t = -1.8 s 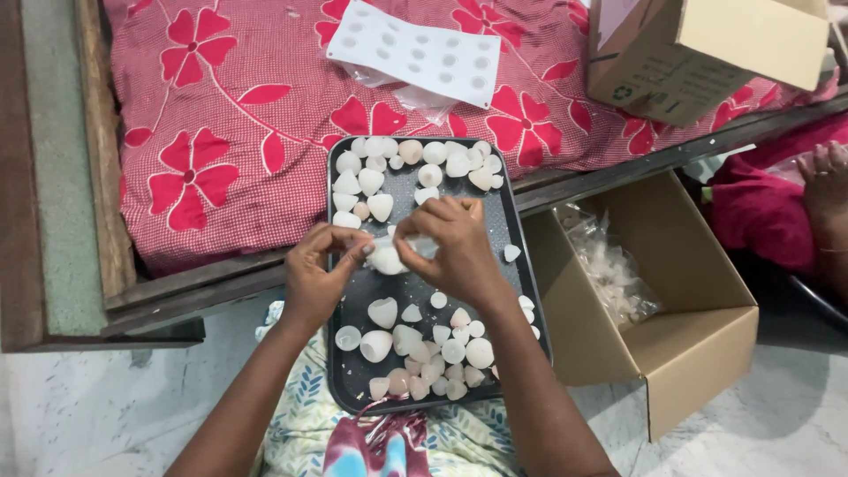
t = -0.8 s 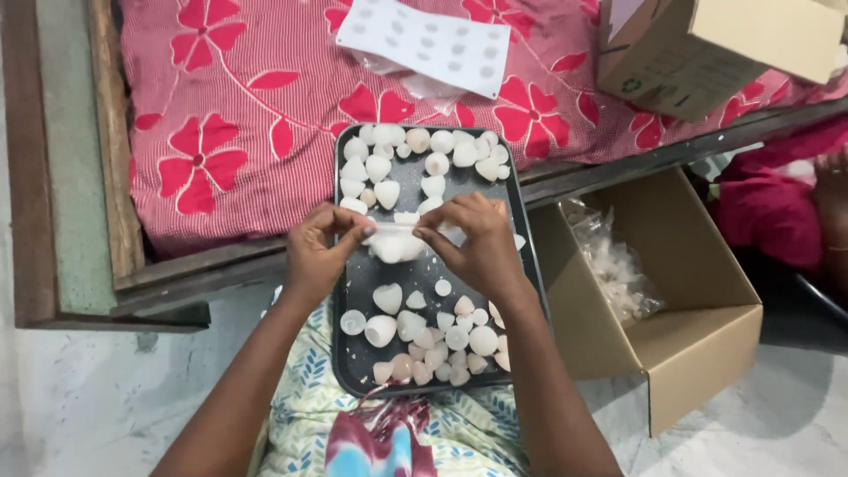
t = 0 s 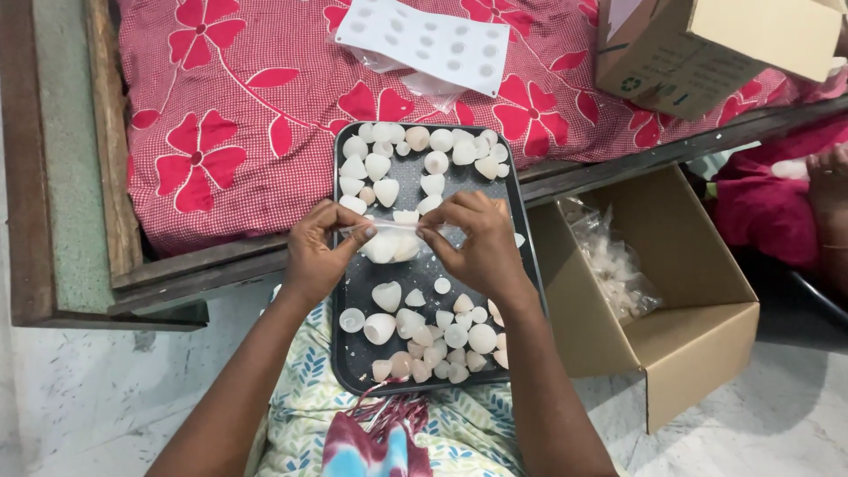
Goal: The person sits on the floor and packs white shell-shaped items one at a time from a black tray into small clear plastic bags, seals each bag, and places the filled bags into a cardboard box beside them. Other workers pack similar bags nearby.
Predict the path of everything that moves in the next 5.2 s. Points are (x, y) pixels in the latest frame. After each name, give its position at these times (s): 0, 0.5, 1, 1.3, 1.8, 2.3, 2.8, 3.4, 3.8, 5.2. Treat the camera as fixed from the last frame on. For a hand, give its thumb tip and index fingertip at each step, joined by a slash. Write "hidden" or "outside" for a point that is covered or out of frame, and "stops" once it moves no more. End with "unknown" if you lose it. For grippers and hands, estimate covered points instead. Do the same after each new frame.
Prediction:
clear plastic bag filled with white shells: (392, 244) (391, 247) (392, 244) (396, 237) (370, 219) (413, 216) (621, 222) (624, 260) (576, 270) hidden
left hand: (372, 231)/(365, 230) (380, 240)/(373, 236) (365, 224)/(360, 223) (355, 220)/(351, 222) (306, 193)/(322, 202) (395, 261)/(386, 224) (381, 253)/(381, 217) (434, 267)/(438, 236) (555, 279)/(544, 249) (358, 111)/(362, 101)
right hand: (421, 236)/(425, 228) (408, 239)/(414, 232) (421, 233)/(429, 226) (428, 220)/(435, 213) (398, 237)/(400, 229) (430, 226)/(420, 211) (630, 222)/(620, 215) (630, 258)/(623, 249) (581, 286)/(572, 277) (433, 245)/(430, 236)

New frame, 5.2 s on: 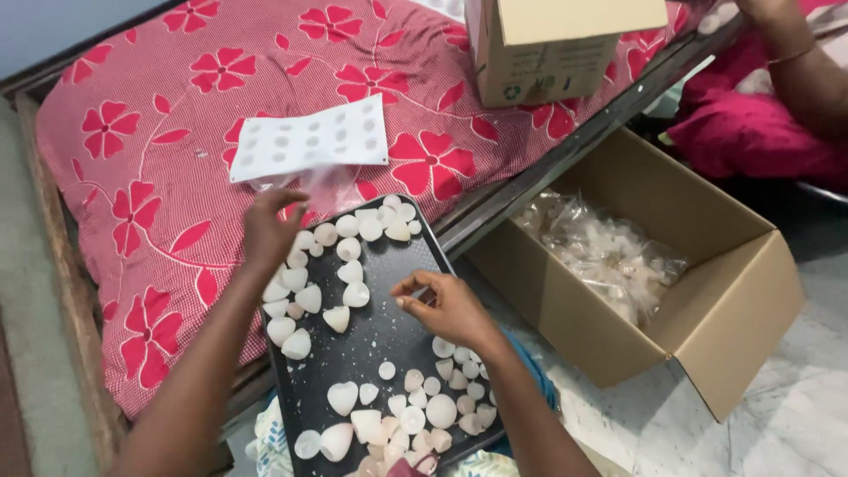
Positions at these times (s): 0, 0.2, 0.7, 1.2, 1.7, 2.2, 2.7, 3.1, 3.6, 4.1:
empty clear zip bag: (322, 189) (322, 189) (283, 163) (238, 239) (279, 283) (298, 295) (294, 306) (298, 309) (280, 275) (329, 237)
left hand: (304, 207)/(304, 197) (259, 235)/(258, 223) (264, 192)/(250, 180) (161, 277)/(142, 269) (215, 371)/(162, 346) (310, 384)/(287, 316) (295, 380)/(281, 348) (296, 383)/(282, 354) (302, 345)/(297, 331) (303, 333)/(271, 310)
right hand: (399, 306)/(396, 297) (388, 295)/(386, 283) (389, 320)/(384, 306) (307, 294)/(296, 271) (325, 297)/(332, 304) (312, 328)/(305, 312) (303, 343)/(300, 328) (302, 351)/(298, 338) (324, 336)/(318, 315) (372, 294)/(354, 257)

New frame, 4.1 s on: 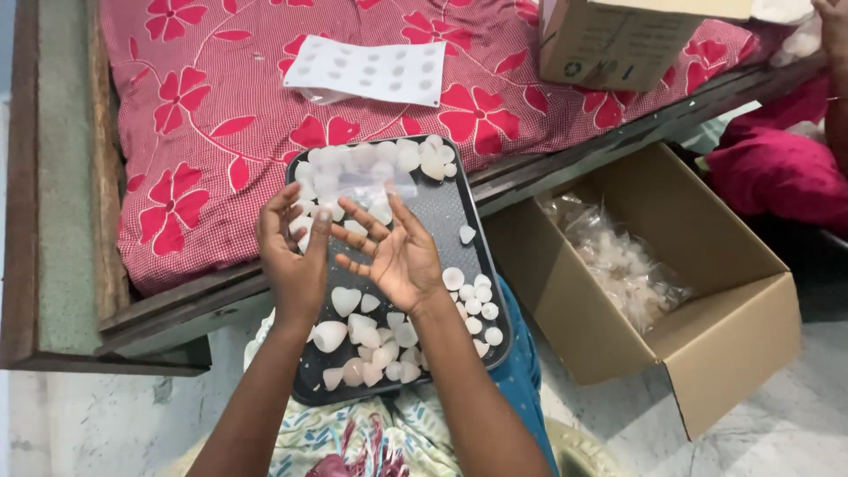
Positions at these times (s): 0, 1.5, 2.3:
empty clear zip bag: (355, 180) (315, 173) (340, 201)
left hand: (331, 216)/(310, 188) (354, 212)/(393, 170) (337, 214)/(368, 180)
right hand: (398, 202)/(387, 176) (447, 191)/(389, 182) (477, 301)/(478, 269)

